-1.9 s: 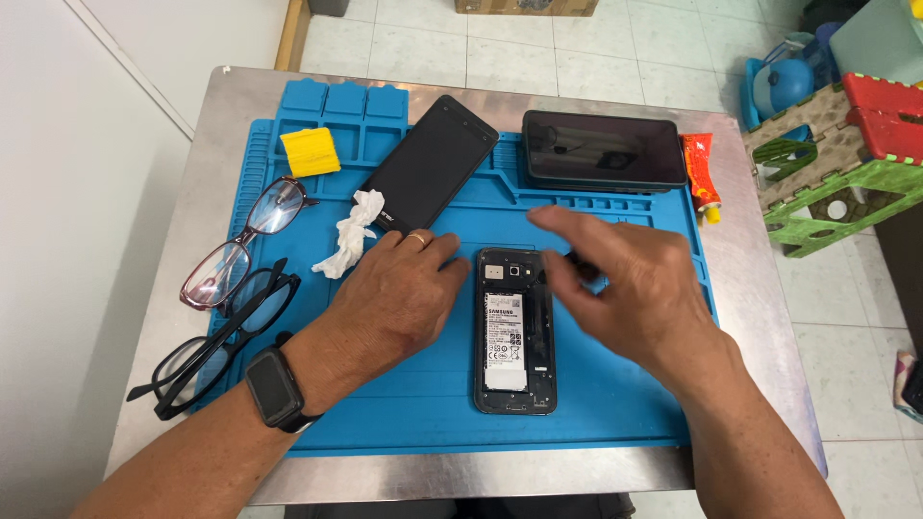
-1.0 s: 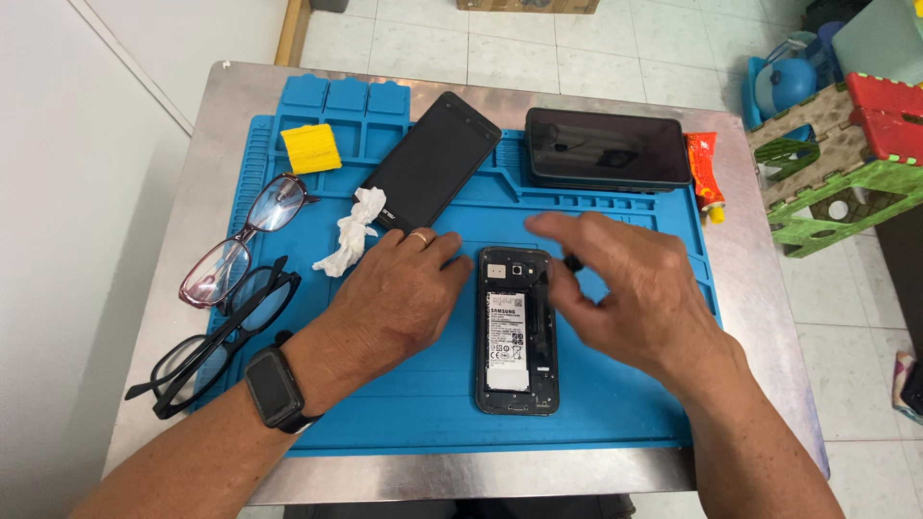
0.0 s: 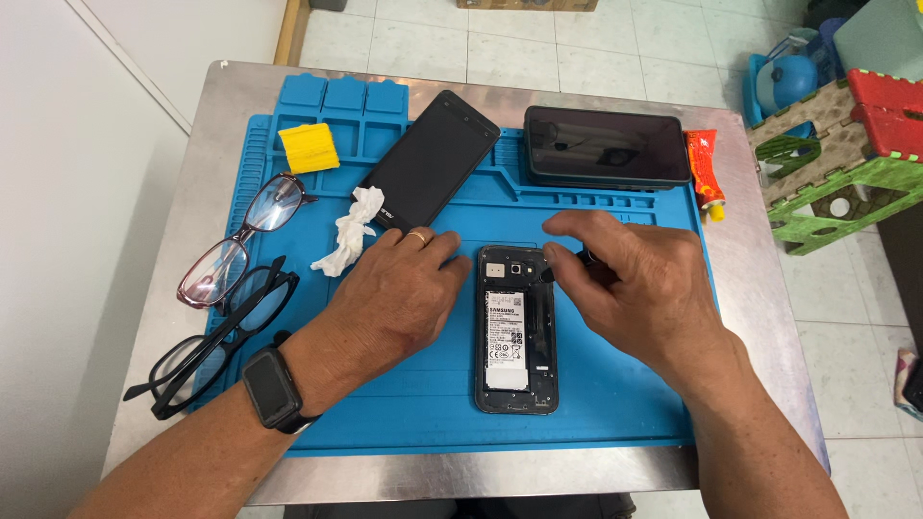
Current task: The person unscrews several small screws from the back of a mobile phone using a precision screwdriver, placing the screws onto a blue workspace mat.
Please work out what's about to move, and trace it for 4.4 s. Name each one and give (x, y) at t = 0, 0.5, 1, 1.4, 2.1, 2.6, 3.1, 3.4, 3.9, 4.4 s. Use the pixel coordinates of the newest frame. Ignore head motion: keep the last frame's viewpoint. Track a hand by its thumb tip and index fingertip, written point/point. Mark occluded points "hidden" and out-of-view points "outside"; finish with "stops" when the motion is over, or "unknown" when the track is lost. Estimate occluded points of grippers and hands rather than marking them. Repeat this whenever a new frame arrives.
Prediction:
black precision screwdriver: (593, 264) (568, 265) (566, 264) (571, 256) (581, 252) (596, 238) (614, 220) (608, 219) (606, 227) (596, 232)
right hand: (556, 243)/(551, 232) (545, 263)/(530, 228) (560, 264)/(524, 226) (568, 263)/(539, 208) (552, 263)/(549, 199) (556, 248)/(557, 181) (609, 195)/(624, 142) (606, 195)/(617, 153) (597, 204)/(605, 161) (588, 224)/(553, 177)

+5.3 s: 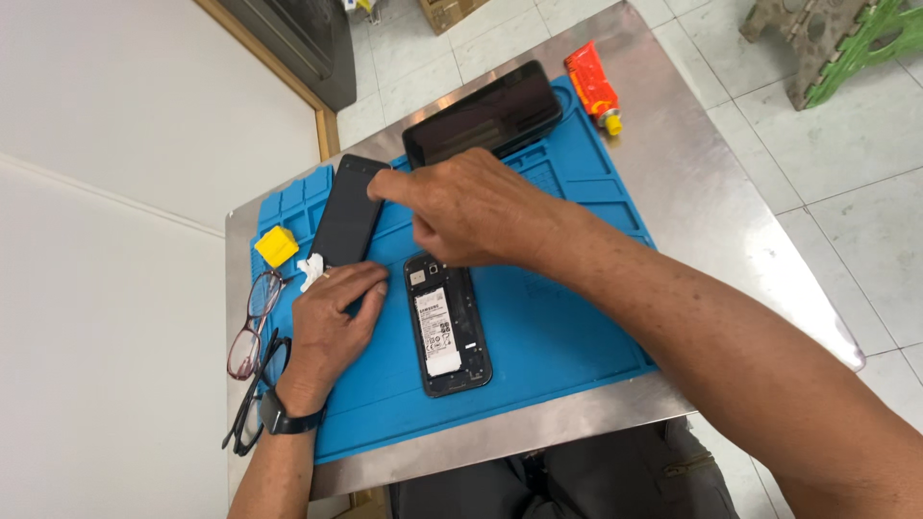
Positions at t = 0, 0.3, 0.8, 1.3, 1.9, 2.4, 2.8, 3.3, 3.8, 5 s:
left hand: (382, 281)/(392, 273) (385, 281)/(394, 274) (392, 286)/(396, 276) (399, 292)/(395, 277) (394, 303)/(396, 283) stops
right hand: (426, 205)/(372, 183) (417, 206)/(389, 195) (419, 207)/(389, 193) (413, 214)/(389, 202) (416, 221)/(378, 215) (406, 226)/(364, 213) (414, 219)/(367, 209) (418, 222)/(379, 218) (417, 222)/(376, 217) (396, 210)/(383, 214)

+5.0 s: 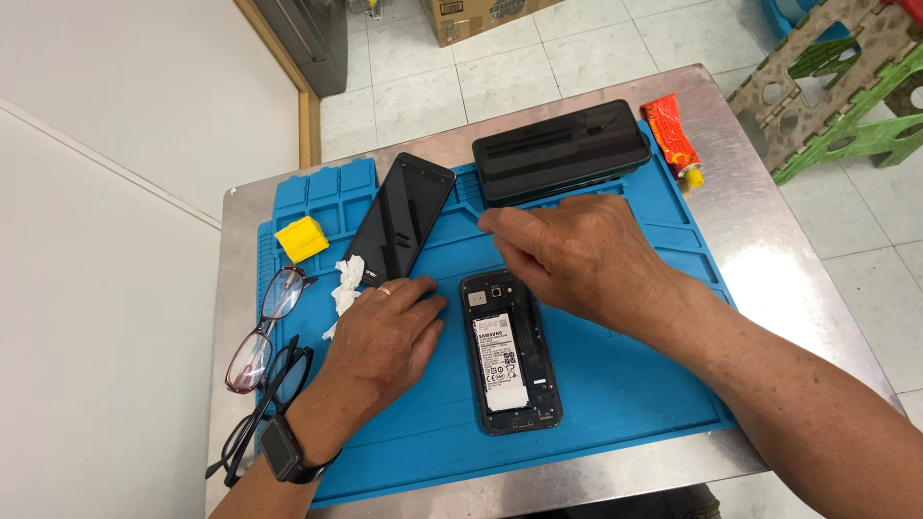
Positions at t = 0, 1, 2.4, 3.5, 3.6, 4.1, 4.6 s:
right hand: (504, 228)/(492, 230) (523, 230)/(491, 218) (529, 250)/(481, 237) (502, 244)/(502, 231) (502, 240)/(507, 219) (500, 265)/(461, 230) (522, 243)/(478, 223)

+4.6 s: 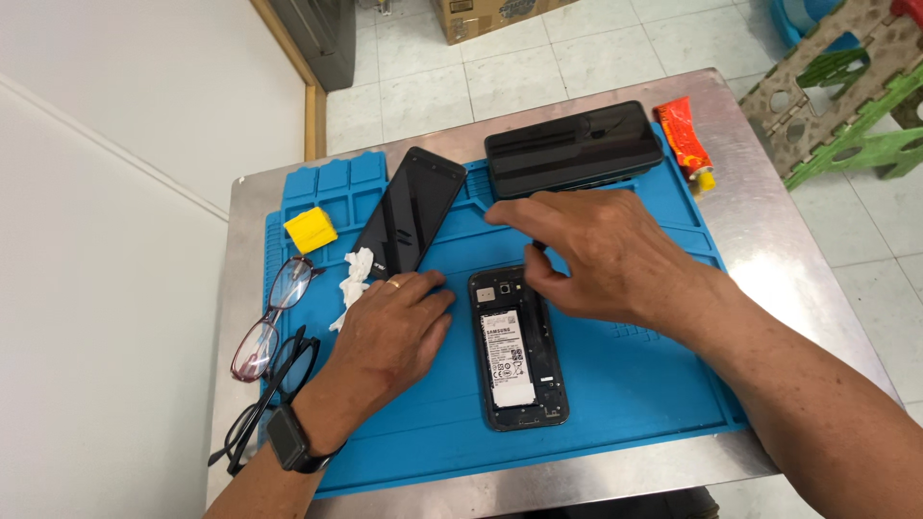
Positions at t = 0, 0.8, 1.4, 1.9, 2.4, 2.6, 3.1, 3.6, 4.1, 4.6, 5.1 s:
right hand: (535, 240)/(493, 218) (524, 230)/(518, 214) (522, 235)/(521, 212) (523, 230)/(521, 213) (515, 237)/(517, 217) (532, 244)/(489, 214) (537, 250)/(495, 236) (521, 243)/(489, 225) (517, 234)/(517, 218) (519, 231)/(518, 219) (521, 244)/(496, 222)

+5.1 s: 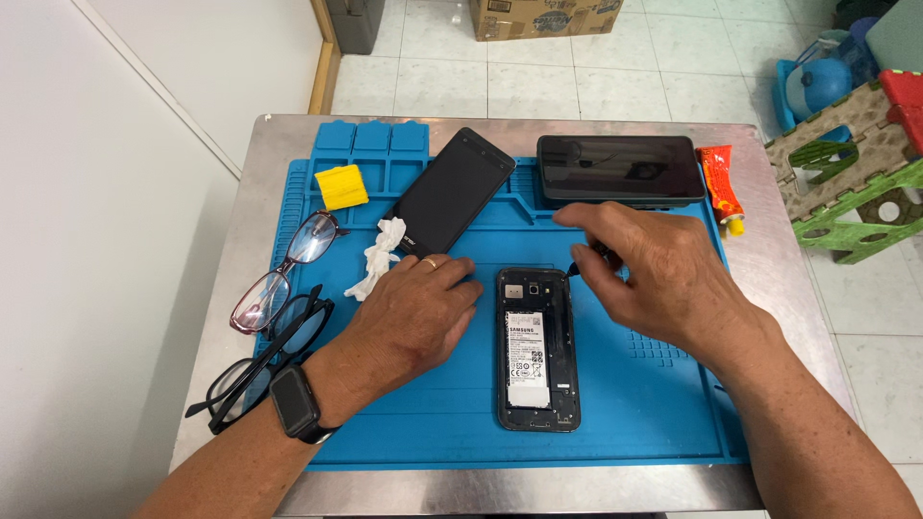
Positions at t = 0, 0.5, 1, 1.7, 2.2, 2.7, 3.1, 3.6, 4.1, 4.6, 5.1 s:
black precision screwdriver: (596, 252) (598, 250) (588, 254) (577, 262) (559, 256) (555, 246) (542, 256) (564, 253) stops
right hand: (577, 248)/(560, 221) (577, 235)/(571, 211) (564, 242)/(561, 222) (551, 253)/(548, 231) (535, 233)/(520, 233) (553, 247)/(521, 200) (527, 250)/(490, 216) (530, 231)/(541, 205) (529, 238)/(537, 220) (527, 242)/(533, 224) (531, 243)/(530, 205)

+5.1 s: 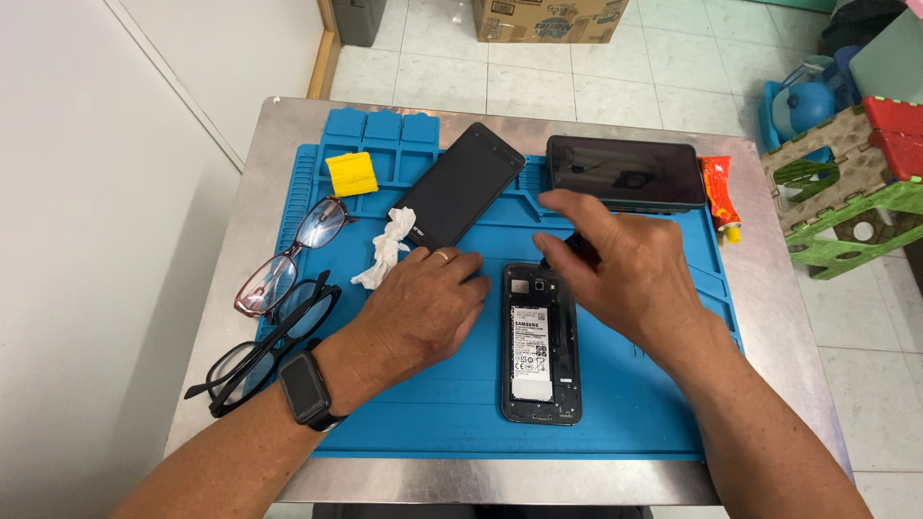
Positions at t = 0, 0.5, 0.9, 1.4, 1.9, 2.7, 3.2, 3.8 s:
right hand: (544, 238)/(546, 201) (555, 229)/(546, 205) (544, 236)/(546, 204) (556, 247)/(530, 203) (555, 243)/(524, 211) (540, 238)/(543, 203) (545, 228)/(558, 208) (543, 235)/(548, 203)

